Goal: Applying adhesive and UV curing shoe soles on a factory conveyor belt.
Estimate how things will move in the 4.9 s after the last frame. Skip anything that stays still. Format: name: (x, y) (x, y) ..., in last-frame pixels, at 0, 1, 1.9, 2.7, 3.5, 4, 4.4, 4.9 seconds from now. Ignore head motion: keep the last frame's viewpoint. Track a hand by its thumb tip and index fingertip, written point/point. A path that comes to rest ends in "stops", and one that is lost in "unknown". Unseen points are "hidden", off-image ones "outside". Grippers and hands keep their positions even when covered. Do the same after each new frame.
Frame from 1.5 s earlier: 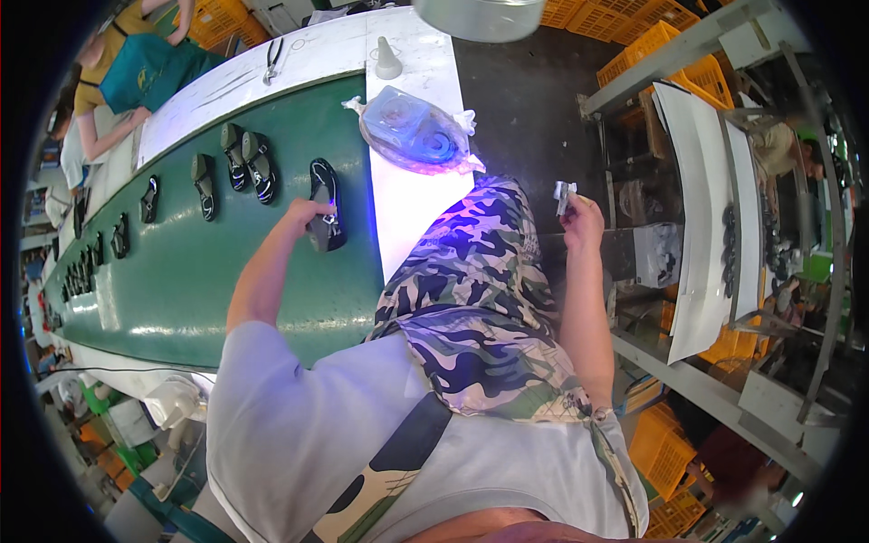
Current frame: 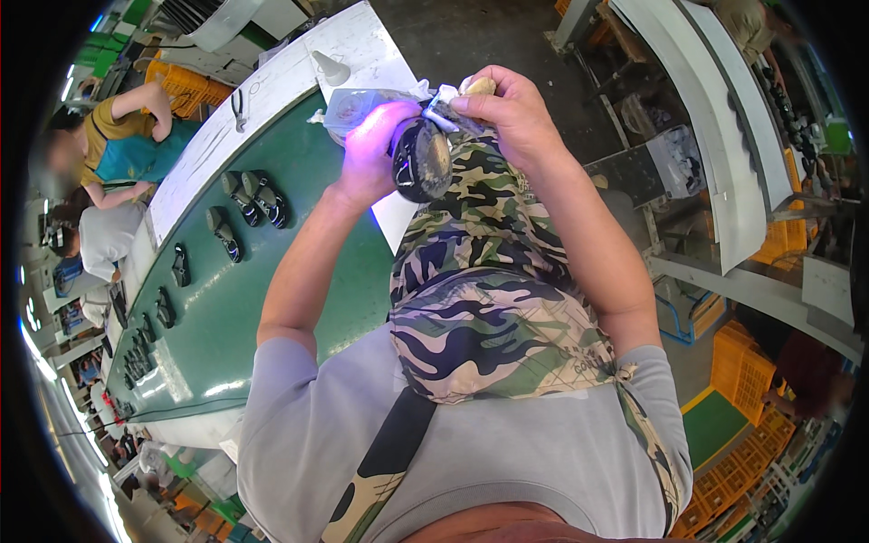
small cloth-wrapped adhesive brush: (455, 100) (453, 101) (503, 121) (541, 118) (586, 160) (581, 154) (589, 158) (591, 158)
black patent shoe with buckle: (421, 157) (424, 150) (412, 133) (459, 89) outside hidden hidden hidden
left hand: (426, 145)/(418, 111) (419, 161)/(436, 136) (392, 126)/(405, 98) (486, 123)/(464, 77) (735, 5)/outside unknown
right hand: (454, 102)/(465, 93) (455, 108)/(468, 98) (503, 132)/(516, 124) (542, 114)/(553, 116) (591, 159)/(594, 165) (585, 152)/(587, 156) (594, 154)/(597, 159) (598, 150)/(596, 151)

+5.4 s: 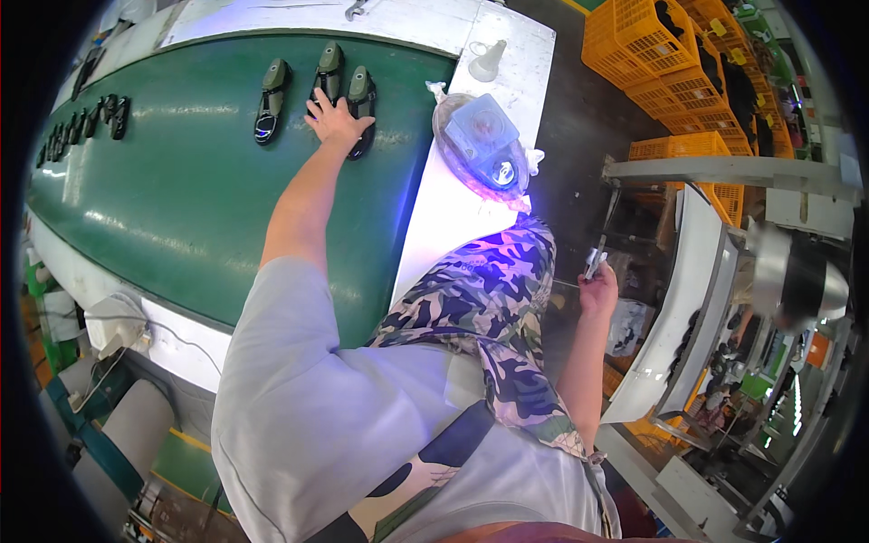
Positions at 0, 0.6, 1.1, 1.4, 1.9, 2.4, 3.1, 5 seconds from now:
small cloth-wrapped adhesive brush: (595, 262) (546, 203) (513, 176) (508, 175) (517, 183) (527, 187) (547, 187) (557, 226)
black patent shoe with buckle: (360, 111) (352, 83) (300, 188) (302, 193) (349, 202) (355, 197) (509, 260) (515, 235)
black patent shoe with buckle: (327, 77) (330, 97) (269, 199) (288, 202) stops
left hand: (368, 121)/(343, 102) (342, 90)/(332, 71) (259, 235)/(277, 231) (304, 208)/(287, 172) (329, 231)/(334, 186) (354, 207)/(347, 200) (487, 218)/(504, 195) (498, 240)/(507, 219)
right hand: (605, 263)/(603, 262) (548, 203)/(555, 205) (516, 183)/(516, 179) (513, 182)/(512, 178) (521, 184)/(530, 185) (532, 187)/(539, 189) (545, 192)/(555, 191) (559, 233)/(570, 231)

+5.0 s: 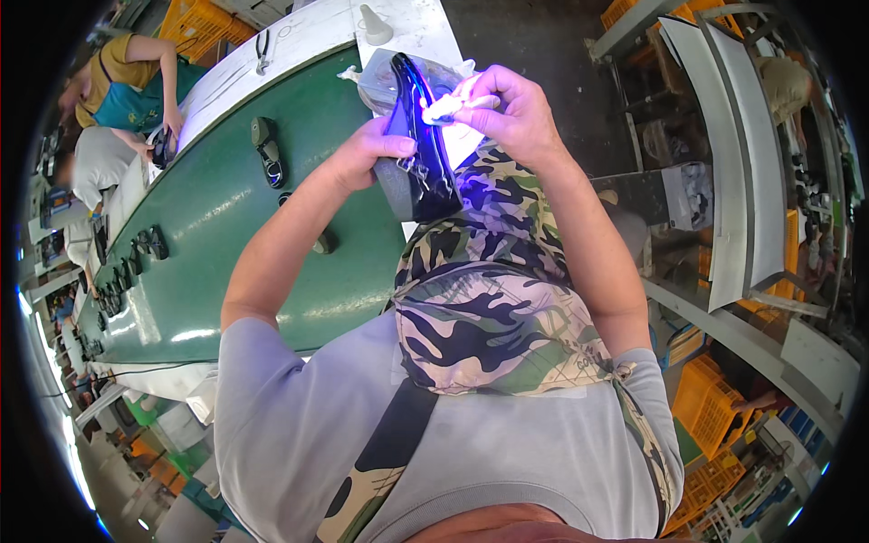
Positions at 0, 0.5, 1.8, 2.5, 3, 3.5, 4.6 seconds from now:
small cloth-wrapped adhesive brush: (455, 106) (510, 130) (631, 165) (619, 157) (607, 167) (585, 124) (497, 109)
black patent shoe with buckle: (421, 140) (433, 114) (739, 85) (756, 92) (767, 96) stops
black patent shoe with buckle: (312, 231) (312, 231) (312, 231) (312, 231) (312, 231) (322, 219) (431, 171)
left hand: (415, 155)/(435, 133) (406, 104)/(425, 90) (690, 75)/(689, 46) (749, 92)/(751, 69) (304, 200)/(284, 200) (334, 218)/(329, 218) (443, 155)/(442, 116)
right hand: (461, 110)/(475, 102) (513, 140)/(528, 131) (635, 165)/(635, 170) (622, 163)/(624, 166) (615, 166)/(611, 164) (593, 121)/(592, 121) (495, 108)/(508, 104)

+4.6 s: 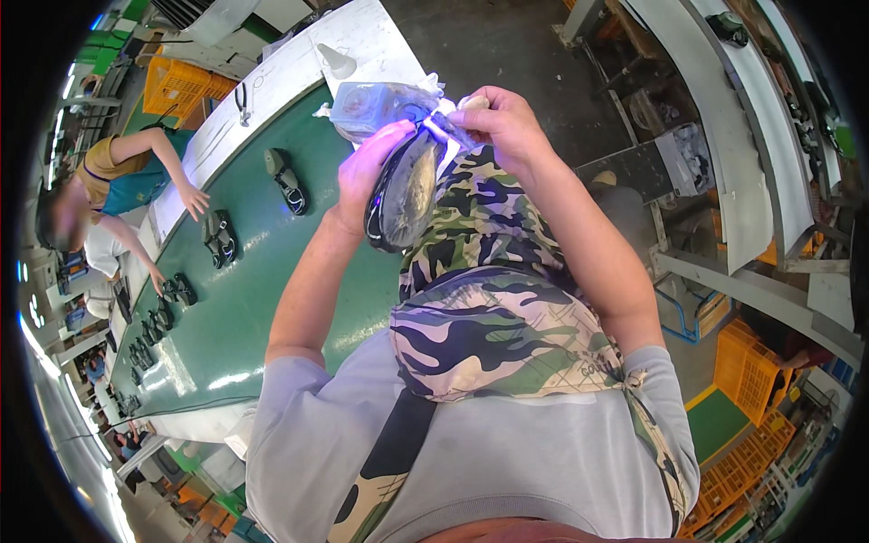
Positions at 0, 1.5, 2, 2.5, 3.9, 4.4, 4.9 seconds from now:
small cloth-wrapped adhesive brush: (454, 115) (449, 132) (477, 155) (508, 150) (575, 143) (587, 152) (612, 145)
black patent shoe with buckle: (403, 187) (420, 155) (427, 156) (439, 160) (779, 54) (764, 14) (764, 14)
left hand: (413, 170)/(402, 134) (413, 164)/(433, 136) (413, 132)/(431, 121) (413, 128)/(446, 122) unknown
right hand: (451, 115)/(463, 108) (455, 137)/(468, 128) (484, 164)/(503, 151) (514, 160)/(536, 155) (574, 145)/(581, 147) (593, 149)/(595, 152) (619, 140)/(617, 141)

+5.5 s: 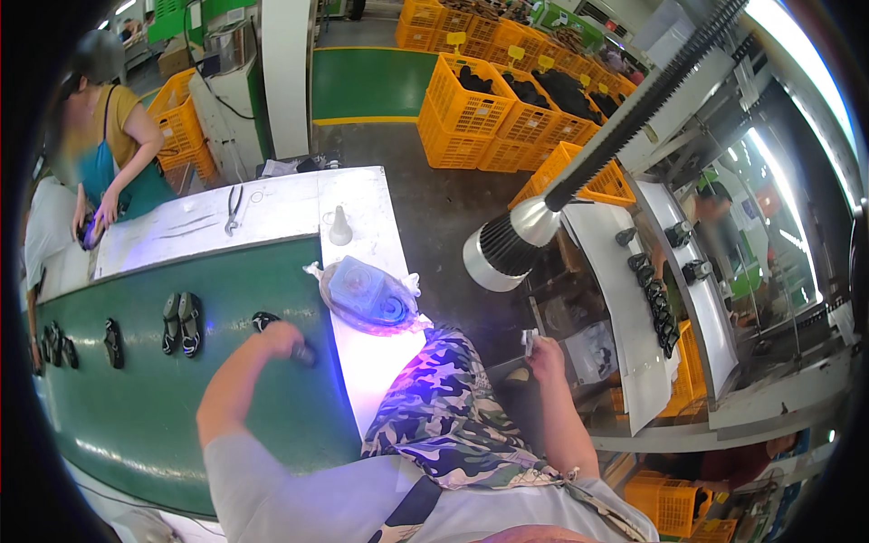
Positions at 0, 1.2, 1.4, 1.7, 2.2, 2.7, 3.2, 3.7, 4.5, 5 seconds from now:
small cloth-wrapped adhesive brush: (530, 341) (501, 307) (495, 290) (505, 293) (502, 319) (517, 314) (522, 311) (505, 331) (515, 371) (522, 356)
black patent shoe with buckle: (282, 338) (408, 315) (498, 357) (539, 378) (536, 368) (520, 359) (513, 382) (521, 382) (516, 369) (512, 363)
left hand: (288, 350)/(297, 343) (386, 321)/(383, 289) (431, 322)/(440, 301) (454, 335)/(471, 321) (453, 326)/(473, 310) (439, 365)/(452, 330) (448, 396)/(454, 362) (461, 370)/(464, 362) (447, 338)/(454, 328) (430, 325)/(449, 320)
right hand: (537, 337)/(539, 338) (506, 310)/(511, 306) (496, 294)/(504, 289) (507, 295)/(513, 291) (506, 323)/(512, 318) (517, 320)/(527, 316) (523, 316)/(532, 315) (507, 337)/(517, 336) (519, 380)/(530, 375) (525, 360)/(532, 359)

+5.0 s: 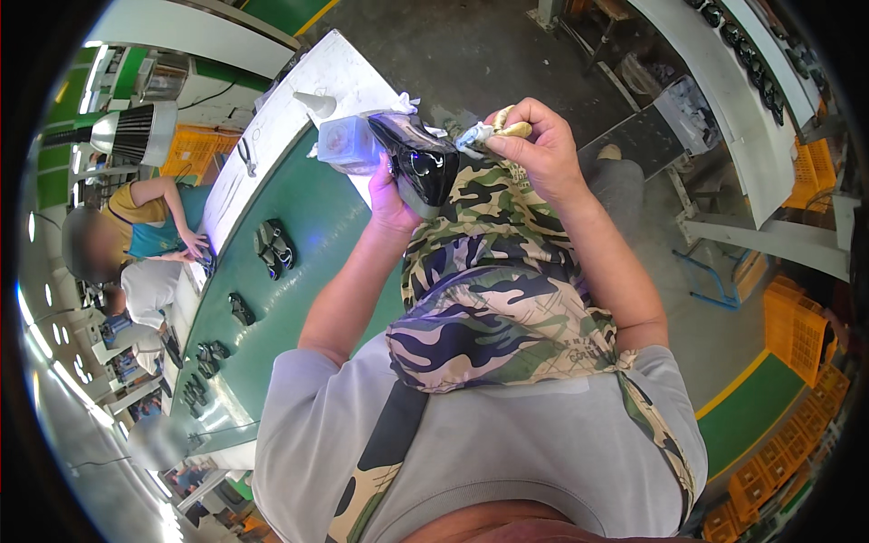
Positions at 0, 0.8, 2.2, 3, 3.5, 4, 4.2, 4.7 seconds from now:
small cloth-wrapped adhesive brush: (486, 134) (581, 114) (587, 142) (456, 104) (405, 130) (402, 132) (421, 125) (415, 115)
black patent shoe with buckle: (415, 160) outside hidden hidden hidden hidden hidden hidden
black patent shoe with buckle: (281, 244) (281, 244) (281, 244) (280, 233) (308, 247) (316, 253) (320, 255) (286, 219)
left hand: (382, 148)/(414, 128) outside (369, 243)/(348, 236) (296, 220)/(279, 220) (344, 269)/(345, 251) (352, 249)/(321, 241) (348, 254)/(337, 260) (350, 203)/(324, 190)
right hand: (493, 139)/(507, 134) (588, 112)/(590, 120) (591, 135)/(590, 137) (457, 101)/(463, 96) (410, 131)/(409, 128) (411, 134)/(408, 132) (422, 125)/(427, 121) (411, 114)/(419, 107)

